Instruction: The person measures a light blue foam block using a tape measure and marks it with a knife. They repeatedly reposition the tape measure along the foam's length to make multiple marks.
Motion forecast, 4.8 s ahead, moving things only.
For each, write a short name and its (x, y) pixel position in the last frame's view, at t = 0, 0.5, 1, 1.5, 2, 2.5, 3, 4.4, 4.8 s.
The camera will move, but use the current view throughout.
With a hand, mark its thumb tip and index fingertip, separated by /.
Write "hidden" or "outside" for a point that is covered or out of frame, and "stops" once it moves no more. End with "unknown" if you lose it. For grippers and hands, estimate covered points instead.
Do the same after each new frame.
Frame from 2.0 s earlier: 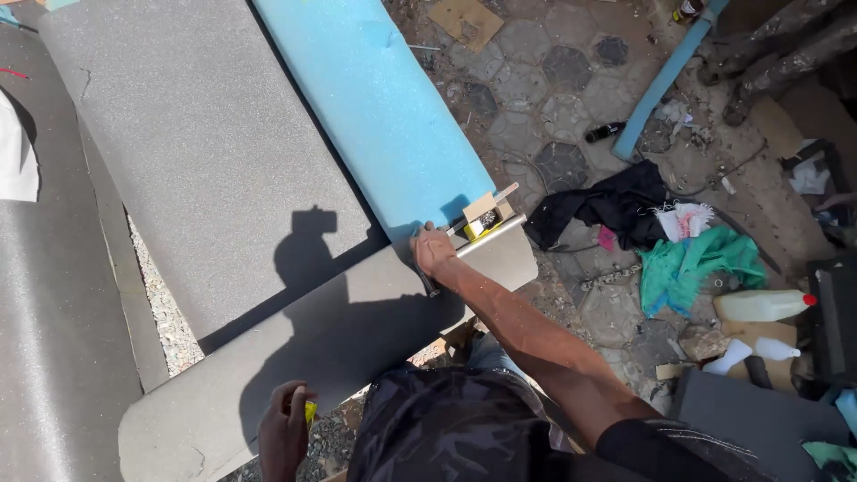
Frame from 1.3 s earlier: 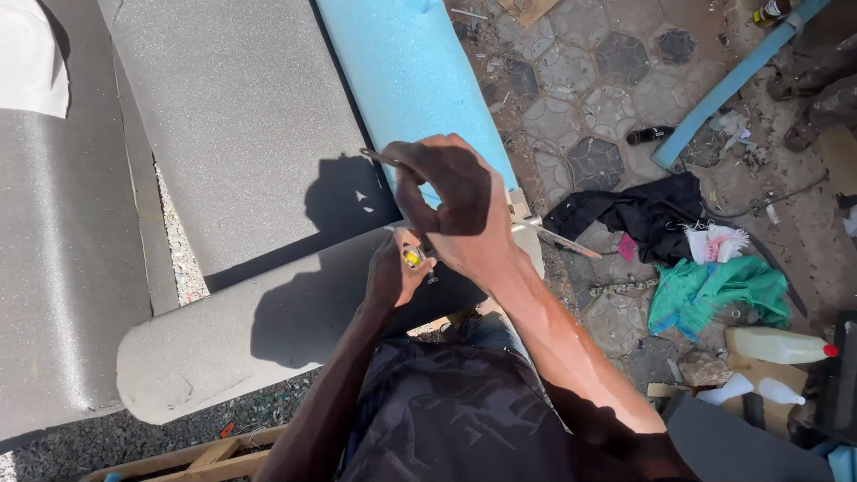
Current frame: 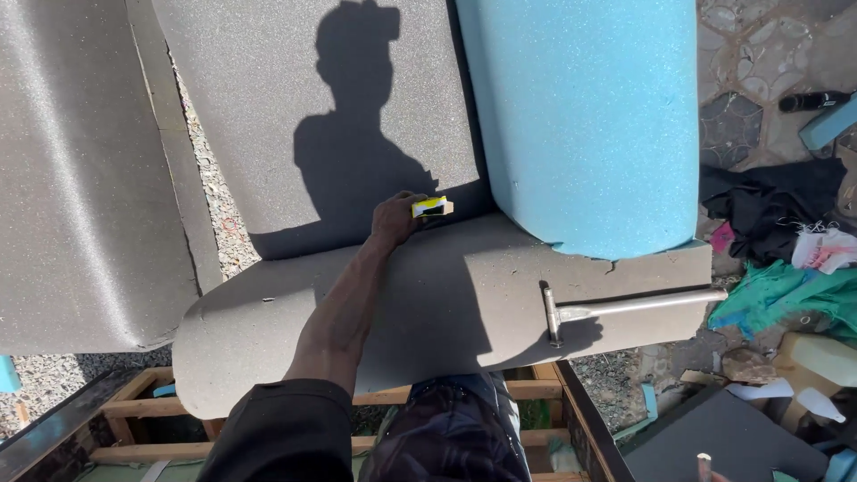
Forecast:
yellow tape measure: hidden hidden (630, 399) outside outside outside outside outside outside
hacksaw blade knife: hidden (676, 464) outside outside outside outside outside hidden hidden
small yellow cardboard box: (430, 208) (450, 210) stops
left hand: (428, 219)/(427, 197) (420, 232)/(417, 201) (682, 404)/(652, 329) outside outside outside outside outside outside

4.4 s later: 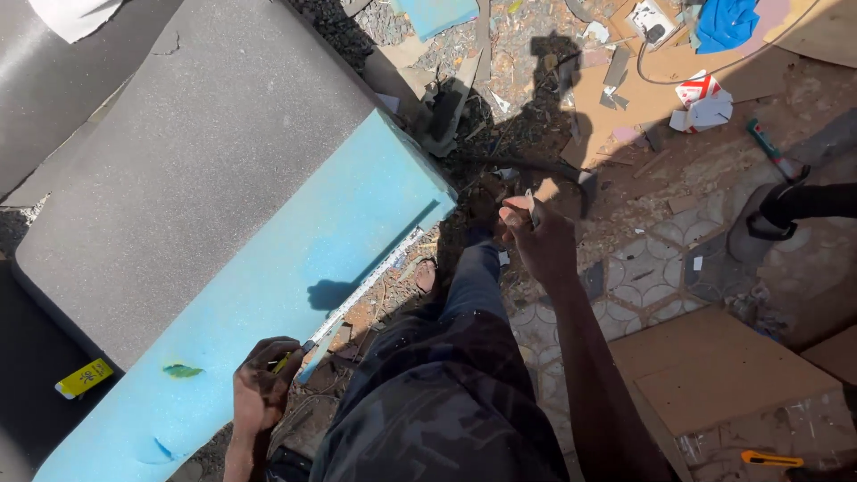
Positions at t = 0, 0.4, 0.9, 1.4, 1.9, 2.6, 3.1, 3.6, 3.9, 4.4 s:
yellow tape measure: (284, 361) (292, 325) (311, 278) (271, 292) (278, 290) (279, 297) (279, 301) (271, 298) (258, 302) (214, 352)
hacksaw blade knife: (533, 209) (514, 165) (462, 147) (453, 136) (430, 317) (382, 245) (367, 248) (357, 244) (433, 306) (443, 333)
left hand: (304, 352)/(307, 351) (315, 317)/(316, 316) (325, 277)/(329, 281) (278, 285)/(277, 286) (281, 288)/(280, 290) (281, 293)/(278, 297) (283, 295)/(281, 298) (278, 290)/(277, 295) (264, 297)/(263, 302) (221, 344)/(220, 348)
right hand: (506, 213)/(504, 206) (490, 171)/(495, 180) (435, 155)/(433, 150) (437, 151)/(440, 150) (383, 269)/(403, 275) (380, 264)/(398, 257) (364, 248)/(385, 265) (356, 247)/(376, 264) (380, 264)/(395, 275) (416, 298)/(430, 320)

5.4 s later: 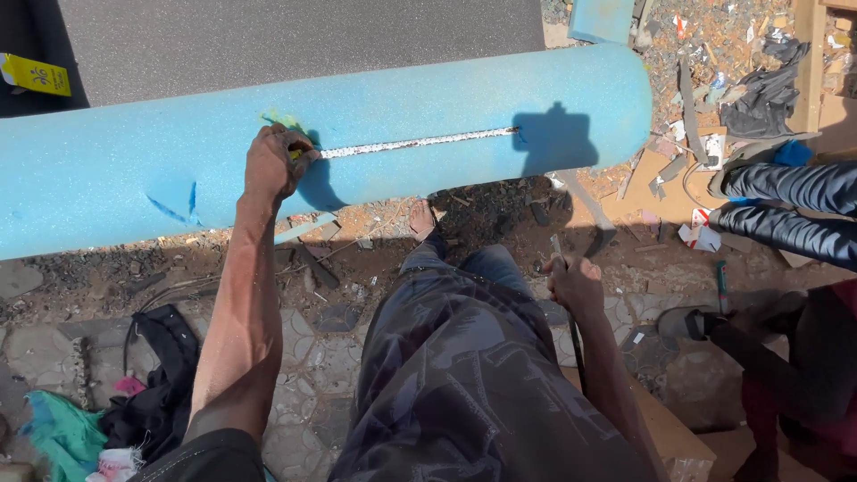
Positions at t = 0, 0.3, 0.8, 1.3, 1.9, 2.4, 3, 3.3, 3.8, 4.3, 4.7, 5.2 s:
yellow tape measure: (299, 153) (306, 151) (308, 145) (310, 149) (294, 136) (275, 117) (333, 53) (414, 38) (426, 32) (430, 54) stops
hacksaw blade knife: (570, 315) (554, 319) (473, 276) (397, 162) (394, 149) (397, 153) (472, 275) (481, 253) (504, 168) (570, 26) (561, 21) (570, 17)
left hand: (314, 154)/(310, 150) (319, 149)/(314, 149) (322, 144)/(318, 143) (320, 148)/(318, 148) (306, 137)/(303, 142) (289, 116)/(285, 121) (348, 61)/(347, 61) (434, 33)/(426, 34) (440, 30)/(431, 35) (430, 50)/(428, 56) stops
right hand: (557, 261)/(545, 272) (538, 265)/(526, 275) (467, 273)/(463, 288) (397, 172)/(398, 186) (393, 161)/(396, 181) (397, 161)/(396, 186) (468, 280)/(452, 294) (479, 246)/(458, 262) (497, 157)/(483, 171) (514, 17)/(508, 20) (503, 23)/(500, 37) (505, 25)/(504, 39)

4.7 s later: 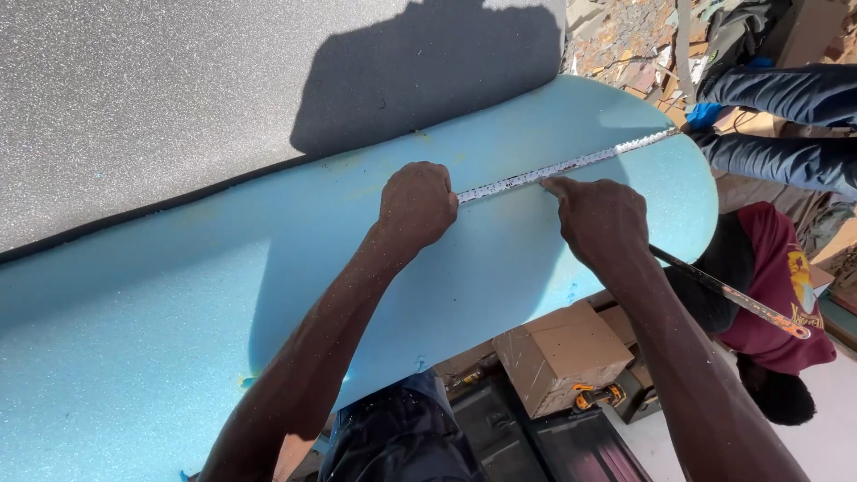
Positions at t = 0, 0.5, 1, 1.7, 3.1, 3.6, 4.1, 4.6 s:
yellow tape measure: (451, 201) (449, 197) (425, 121) (403, 136) (413, 124) (431, 151) (412, 167) (413, 172)
hacksaw blade knife: (666, 257) (679, 256) (710, 322) (655, 168) (559, 106) (706, 119) (676, 136) (637, 125)
left hand: (446, 196)/(443, 205) (445, 189)/(441, 197) (407, 120)/(409, 127) (398, 126)/(396, 134) (391, 120)/(402, 123) (413, 147)/(414, 155) (420, 156)/(411, 153) (422, 151)/(416, 155)
right hand: (571, 201)/(557, 195) (573, 200)/(560, 192) (596, 258)/(572, 235) (542, 120)/(521, 112) (563, 99)/(552, 101) (719, 115)/(701, 102) (559, 121)/(543, 113) (531, 134)/(522, 135)

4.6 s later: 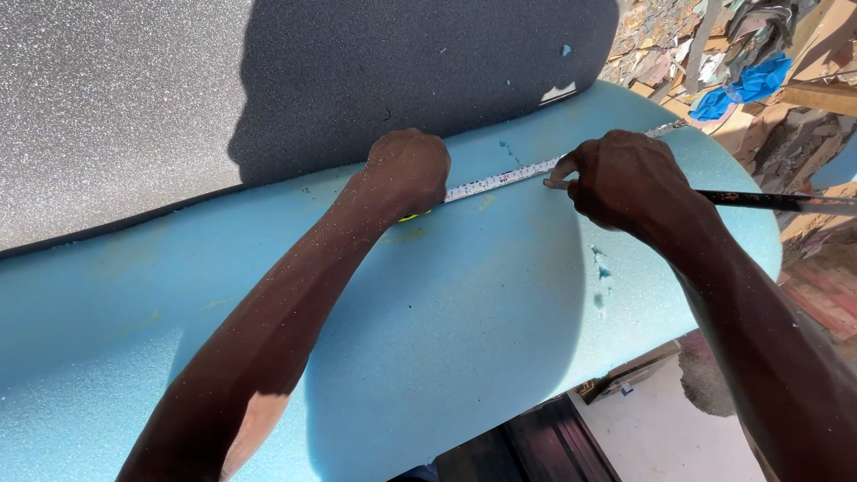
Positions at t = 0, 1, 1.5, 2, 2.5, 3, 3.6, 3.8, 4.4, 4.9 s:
yellow tape measure: (422, 208) (363, 148) (211, 226) (207, 229) (204, 228) (232, 224) (271, 210) (271, 177) (241, 203) (236, 389)
hacksaw blade knife: (723, 198) (667, 280) (644, 261) (629, 247) (596, 232) (524, 235) (494, 219) (500, 217) (475, 219) (736, 328)
left hand: (434, 183)/(427, 186) (375, 146)/(362, 153) (237, 215)/(227, 224) (232, 219)/(228, 225) (230, 216)/(226, 219) (244, 212)/(242, 203) (240, 201)/(254, 197) (236, 167)/(255, 170) (244, 195)/(244, 205) (254, 393)/(260, 395)
right hand: (580, 184)/(564, 177) (673, 288)/(636, 258) unknown

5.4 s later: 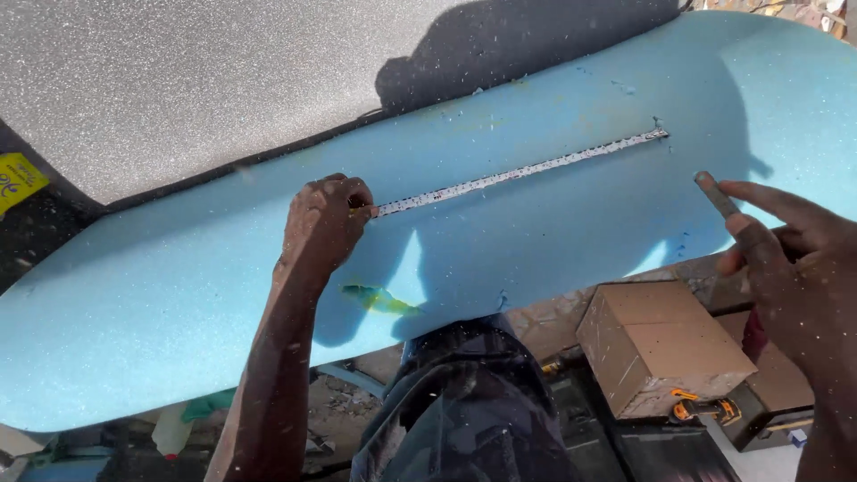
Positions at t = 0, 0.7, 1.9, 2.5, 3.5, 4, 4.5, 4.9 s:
yellow tape measure: (359, 210) (362, 211) (375, 298) (290, 380) (219, 254) (222, 280) (221, 268) (201, 246)
hacksaw blade knife: (723, 204) (583, 322) outside outside outside (371, 457) (394, 374) (396, 341)
left hand: (374, 207)/(368, 210) (373, 202)/(375, 205) (392, 299)/(387, 303) (310, 374)/(305, 374) (237, 250)/(222, 256) (226, 278)/(228, 276) (229, 266)/(217, 270) (218, 246)/(207, 252)
right hand: (734, 217)/(724, 177) (500, 219)/(489, 200) (611, 412)/(602, 377) (598, 448)/(587, 416) outside/(429, 465) (323, 376)/(306, 340) (346, 303)/(337, 269) (343, 278)/(334, 246)

